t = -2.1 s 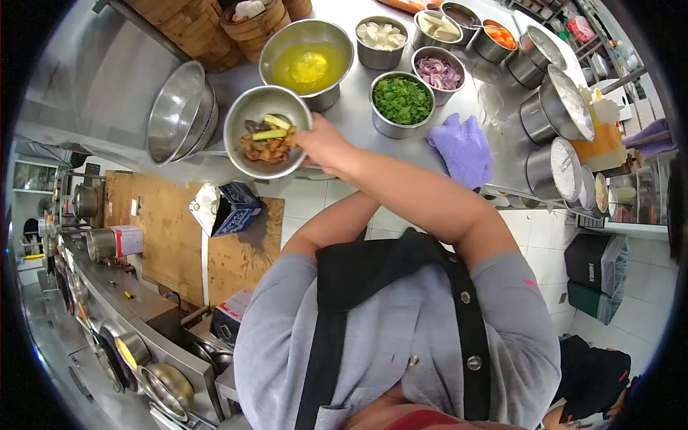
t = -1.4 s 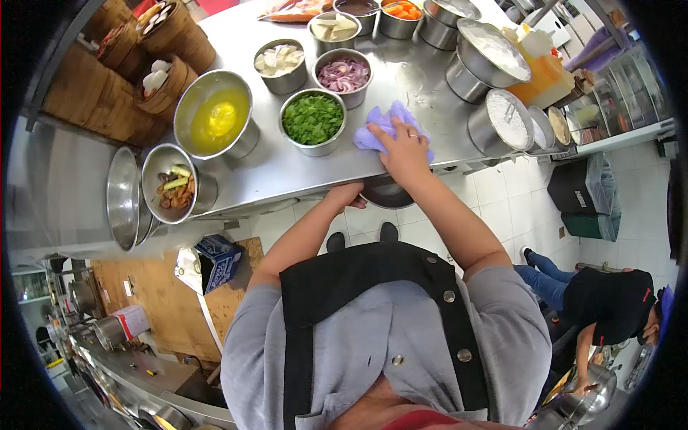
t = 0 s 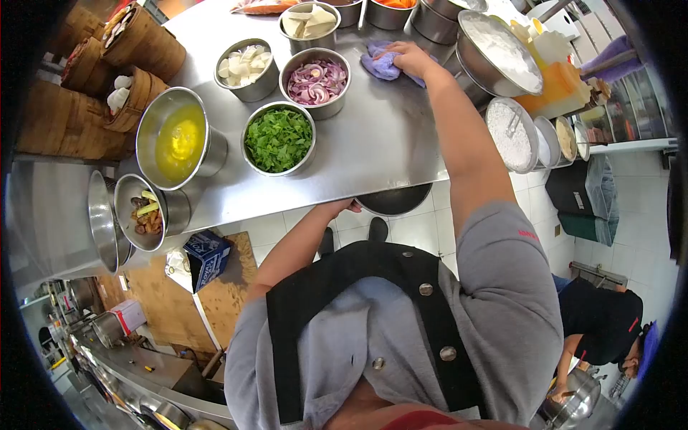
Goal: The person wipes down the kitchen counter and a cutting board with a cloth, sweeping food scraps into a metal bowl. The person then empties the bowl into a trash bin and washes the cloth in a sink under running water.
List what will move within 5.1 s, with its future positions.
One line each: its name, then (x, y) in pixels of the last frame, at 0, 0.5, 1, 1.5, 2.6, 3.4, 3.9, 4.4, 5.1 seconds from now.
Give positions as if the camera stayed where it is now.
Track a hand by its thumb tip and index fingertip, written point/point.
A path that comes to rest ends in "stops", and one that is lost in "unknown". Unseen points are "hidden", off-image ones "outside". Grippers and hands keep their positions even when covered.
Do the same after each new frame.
purple cloth: (385, 62) (394, 98) (388, 146) (379, 200) (414, 145) (370, 211) (401, 159) (410, 130) (418, 60)
metal scrap bowl: (393, 198) (401, 199) (395, 202) (391, 212) (393, 204) (380, 212) (383, 205) stops
left hand: (362, 187)/(365, 192) (367, 192)/(368, 191) (362, 198)/(364, 197) (356, 201)/(361, 200) (356, 203)/(358, 204) (345, 211)/(349, 206) (344, 205)/(343, 198) stops
right hand: (394, 62)/(376, 56) (404, 103)/(387, 95) (396, 156)/(378, 144) (390, 210)/(372, 197) (409, 151)/(420, 118) (385, 218)/(363, 204) (409, 145)/(393, 135) (424, 121)/(411, 100) (414, 73)/(419, 57)

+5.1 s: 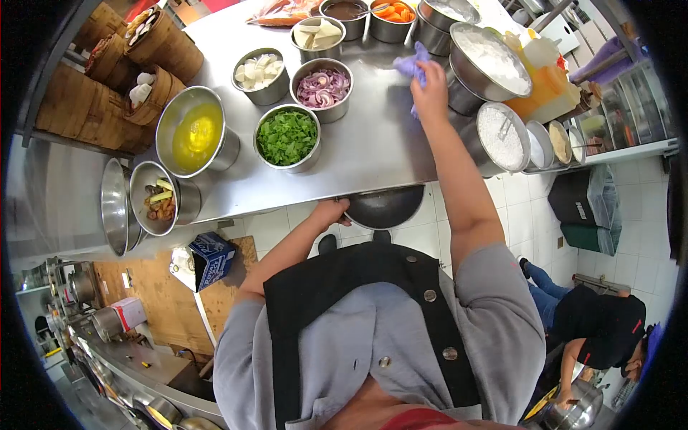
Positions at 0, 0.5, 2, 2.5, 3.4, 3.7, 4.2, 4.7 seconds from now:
purple cloth: (413, 69) (373, 51) (401, 136) (325, 193) (412, 212) (349, 215) (240, 188) (252, 183)
metal scrap bowl: (384, 204) (386, 206) (375, 211) (371, 215) (379, 215) (363, 224) (324, 228) (314, 227)
left hand: (348, 202)/(347, 196) (350, 201)/(351, 196) (342, 216)/(342, 208) (337, 214)/(338, 209) (353, 226)/(351, 214) (338, 235)/(334, 218) (304, 243)/(301, 225) (293, 240)/(298, 225)
right hand: (410, 81)/(414, 67) (377, 61)/(376, 47) (412, 155)/(409, 137) (337, 215)/(327, 201) (431, 227)/(415, 214) (359, 233)/(339, 199) (241, 211)/(222, 196) (209, 159)/(220, 152)

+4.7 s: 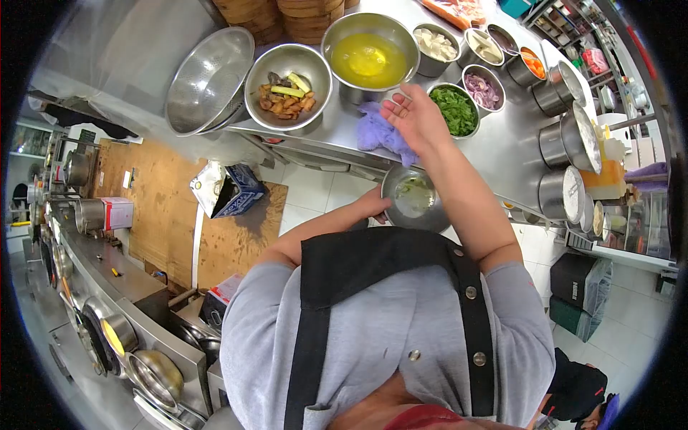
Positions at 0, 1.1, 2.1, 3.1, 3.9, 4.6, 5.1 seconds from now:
metal scrap bowl: (416, 198) (418, 193) (414, 202) (431, 195) (443, 198) stops
steel bowl of meat and vegetable sticks: (288, 87) (288, 87) (288, 87) (545, 139) (545, 92) stops
left hand: (393, 202)/(397, 190) (395, 191)/(394, 182) (404, 192)/(399, 174) (406, 189)/(404, 179) (421, 190)/(418, 183) (420, 190)/(418, 181) (416, 189)/(413, 180)
right hand: (404, 86)/(402, 87) (382, 76)/(385, 65) (325, 109)/(327, 109) (554, 171)/(547, 147) (546, 108)/(542, 108) (487, 74)/(488, 62) (509, 87)/(504, 68)

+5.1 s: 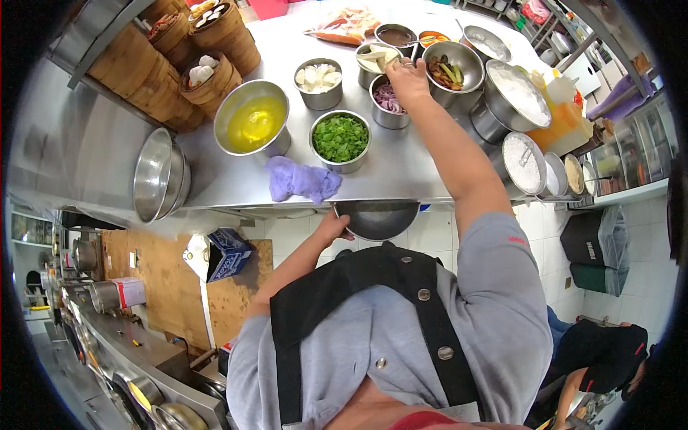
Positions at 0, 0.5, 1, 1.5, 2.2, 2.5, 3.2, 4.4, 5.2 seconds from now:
metal scrap bowl: (376, 217) (379, 217) (373, 219) (371, 218) (375, 219) (369, 218) (377, 218) (379, 221) (399, 220)
steel container of chopped greens: (340, 139) (340, 139) (340, 139) (340, 139) (340, 139) (340, 139) (340, 139) (357, 143) (472, 164)
steel container of sliced red onion: (389, 98) (389, 98) (389, 98) (411, 110) (466, 118) stops
steel container of white chunks: (318, 78) (318, 78) (316, 78) (317, 78) (317, 78) (318, 79) (389, 99) (396, 99) (396, 99)
steel container of pale tofu slices: (378, 59) (394, 61) stops
left hand: (348, 218)/(348, 210) (349, 217)/(345, 205) (346, 218)/(346, 206) (342, 218)/(345, 210) (345, 220)/(346, 210) (341, 218)/(344, 211) (347, 216)/(348, 208) (352, 219)/(353, 208) (369, 219)/(369, 212)
right hand: (403, 83)/(391, 67) (408, 86)/(402, 75) (339, 76)/(342, 66) (418, 133)/(422, 128) (360, 83)/(364, 82) (338, 78)/(339, 79) (410, 108)/(406, 105) (381, 149)/(385, 149) (487, 180)/(487, 179)

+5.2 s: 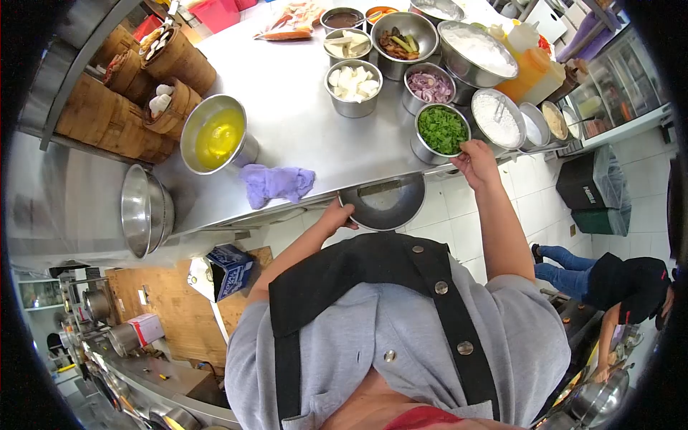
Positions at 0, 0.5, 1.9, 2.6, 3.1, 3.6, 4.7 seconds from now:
metal scrap bowl: (383, 201) (388, 199) (370, 211) (380, 210) (378, 210) (380, 207) (373, 203)
steel bowl of yellow liquid: (214, 134) (214, 134) (295, 126) (371, 131) (383, 128) (378, 129) (371, 136)
left hand: (352, 207)/(352, 199) (355, 205)/(358, 199) (340, 216)/(342, 206) stops
right hand: (462, 143)/(462, 142) (429, 168)/(430, 165) (324, 137)/(322, 127) (400, 156)/(397, 145) (411, 153)/(410, 145) (414, 148)/(411, 143) (330, 97)/(330, 90)

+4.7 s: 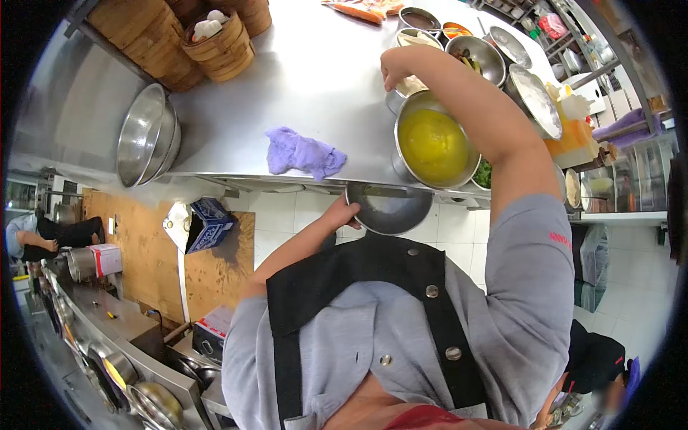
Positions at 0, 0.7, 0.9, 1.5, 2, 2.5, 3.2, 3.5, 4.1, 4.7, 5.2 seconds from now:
purple cloth: (304, 154) (304, 154) (286, 148) (308, 121) (317, 84) (312, 98) (317, 94) (331, 102) (333, 119) (367, 77) (302, 78)
metal scrap bowl: (389, 205) (383, 208) (364, 221) (337, 211) (332, 208) (334, 206) (338, 201) (339, 200) (336, 202) (332, 204) (318, 206)
left hand: (358, 206)/(359, 193) (351, 213)/(354, 201) (341, 217)/(341, 201) (307, 223)/(308, 205) (301, 221)/(303, 205) (302, 219)/(303, 204) (307, 214)/(308, 200) (308, 212)/(307, 196) (308, 212)/(309, 198) (304, 215)/(305, 199) (289, 221)/(289, 205)
right hand: (391, 89)/(392, 82) (334, 133)/(328, 104) (291, 167)/(284, 144) (299, 125)/(297, 113) (299, 73)/(297, 60) (275, 65)/(274, 59) (288, 43)/(291, 36) (302, 14)/(305, 11) (313, 133)/(343, 102) (344, 85)/(373, 68) (295, 93)/(290, 73)

